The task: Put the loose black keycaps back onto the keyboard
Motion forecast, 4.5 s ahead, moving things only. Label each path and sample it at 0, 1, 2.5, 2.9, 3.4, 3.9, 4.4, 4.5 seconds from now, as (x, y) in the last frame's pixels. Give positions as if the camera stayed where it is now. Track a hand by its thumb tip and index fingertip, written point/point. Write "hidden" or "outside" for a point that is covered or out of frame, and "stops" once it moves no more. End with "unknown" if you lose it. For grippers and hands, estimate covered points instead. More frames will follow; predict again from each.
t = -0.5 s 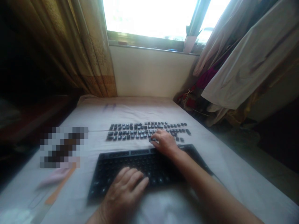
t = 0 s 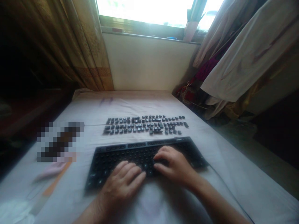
left hand: (139, 180)/(146, 175) (147, 179)/(151, 169) (147, 176)/(151, 167) stops
right hand: (157, 163)/(155, 162) (154, 166)/(152, 165) (155, 161)/(153, 166) (154, 161)/(154, 165) (154, 161)/(154, 166) (153, 162)/(153, 167) (156, 158)/(157, 163) (156, 158)/(157, 163)

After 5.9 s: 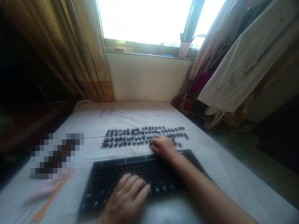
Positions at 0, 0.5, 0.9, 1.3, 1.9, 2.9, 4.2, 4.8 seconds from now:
small black keycap: (151, 145) (159, 157) (161, 171) (160, 179) (158, 180) stops
left hand: (144, 196)/(150, 189) (145, 196)/(151, 188) (147, 197)/(150, 187) (146, 196)/(150, 188) (147, 198)/(153, 188) (153, 197)/(158, 186) (152, 194)/(157, 185) (152, 194)/(156, 186)
right hand: (153, 146)/(151, 144) (159, 159)/(158, 157) (161, 174)/(160, 171) (160, 181)/(159, 178) (160, 183)/(157, 181) (159, 183)/(157, 183) (160, 177)/(158, 181) (159, 178)/(157, 182)

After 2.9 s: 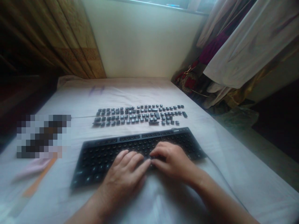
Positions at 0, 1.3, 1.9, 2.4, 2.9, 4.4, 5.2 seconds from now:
wide black keycap: (154, 123) (154, 123) (154, 123) (154, 123) (154, 123) (164, 147) (163, 155)
left hand: (145, 172)/(150, 162) (144, 170)/(150, 161) (144, 170)/(149, 162) (144, 169)/(149, 162) (143, 170)/(149, 162) (144, 171)/(149, 162) (156, 172)/(156, 157)
right hand: (153, 159)/(151, 159) (153, 154)/(151, 158) (153, 155)/(150, 159) (158, 146)/(158, 147) (157, 142)/(156, 145) (166, 148)/(161, 150) (167, 156)/(163, 159)

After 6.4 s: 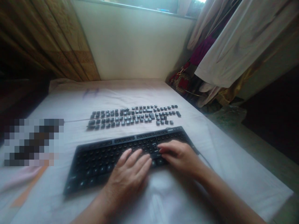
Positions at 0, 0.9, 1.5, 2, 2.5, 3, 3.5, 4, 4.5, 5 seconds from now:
black keyboard: (134, 156) (133, 156) (121, 158) (116, 159) stops
small black keycap: (158, 123) (158, 123) (158, 123) (158, 123) (157, 123) (159, 122) (157, 150) (156, 157) stops
left hand: (148, 171)/(153, 161) (146, 168)/(150, 157) (132, 171)/(142, 160) (139, 175)/(142, 162) (138, 173)/(142, 170) (138, 173)/(144, 171) (140, 174)/(146, 170) (141, 175)/(147, 170) (151, 171)/(154, 161) (151, 170)/(155, 161)
right hand: (165, 153)/(158, 149) (179, 133)/(176, 130) (178, 136)/(174, 132) (170, 126)/(167, 126) (160, 123)/(157, 122) (160, 123)/(158, 122) (160, 152)/(157, 150) (159, 159)/(156, 158) stops

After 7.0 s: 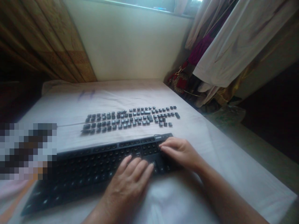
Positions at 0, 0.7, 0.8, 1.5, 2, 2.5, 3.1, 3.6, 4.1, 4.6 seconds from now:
small black keycap: (161, 125) (161, 125) (161, 125) (161, 125) (165, 133) (169, 131) (166, 138) (167, 153) (167, 161) (167, 160)
left hand: (148, 180)/(153, 168) (148, 179)/(154, 170) (148, 179)/(154, 169) (148, 178)/(154, 167) (150, 182)/(156, 174) (150, 182)/(156, 174) (148, 181)/(154, 173) (150, 183)/(156, 175) (155, 183)/(161, 174) (165, 180)/(166, 166)
right hand: (162, 148)/(159, 151) (165, 129)/(162, 127) (164, 127)/(161, 124) (161, 124)/(159, 125) (168, 134)/(163, 132) (169, 134)/(168, 133) (169, 141)/(165, 137) (172, 156)/(164, 153) (173, 163)/(165, 164) (171, 162)/(165, 163)

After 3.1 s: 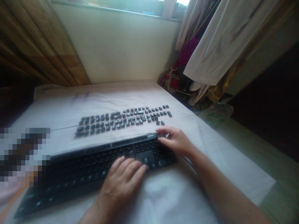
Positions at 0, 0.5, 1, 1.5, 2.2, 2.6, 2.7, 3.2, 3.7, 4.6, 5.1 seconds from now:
small black keycap: (156, 135) (157, 148) (158, 156) (158, 156) (157, 157) (162, 162) (162, 162) hidden hidden hidden hidden
small black keycap: (158, 123) (158, 123) (158, 123) (158, 123) (158, 123) (158, 123) (158, 123) (158, 123) (158, 123) (158, 121) (163, 147)
left hand: (140, 176)/(146, 168) (141, 178)/(147, 170) (146, 177)/(152, 169) (156, 174)/(157, 161) (155, 172)/(157, 161) (154, 172)/(157, 162) (154, 172)/(157, 162) (152, 171)/(157, 161) (150, 169)/(156, 161) (152, 171)/(157, 161) (153, 171)/(157, 161)
right hand: (160, 137)/(156, 134) (162, 151)/(155, 149) (164, 158)/(157, 160) (162, 158)/(157, 159) (161, 157)/(156, 160) (161, 147)/(157, 148) (161, 147)/(158, 147) (164, 130)/(162, 132) (161, 120)/(159, 120) (159, 123)/(157, 121) (167, 149)/(163, 146)

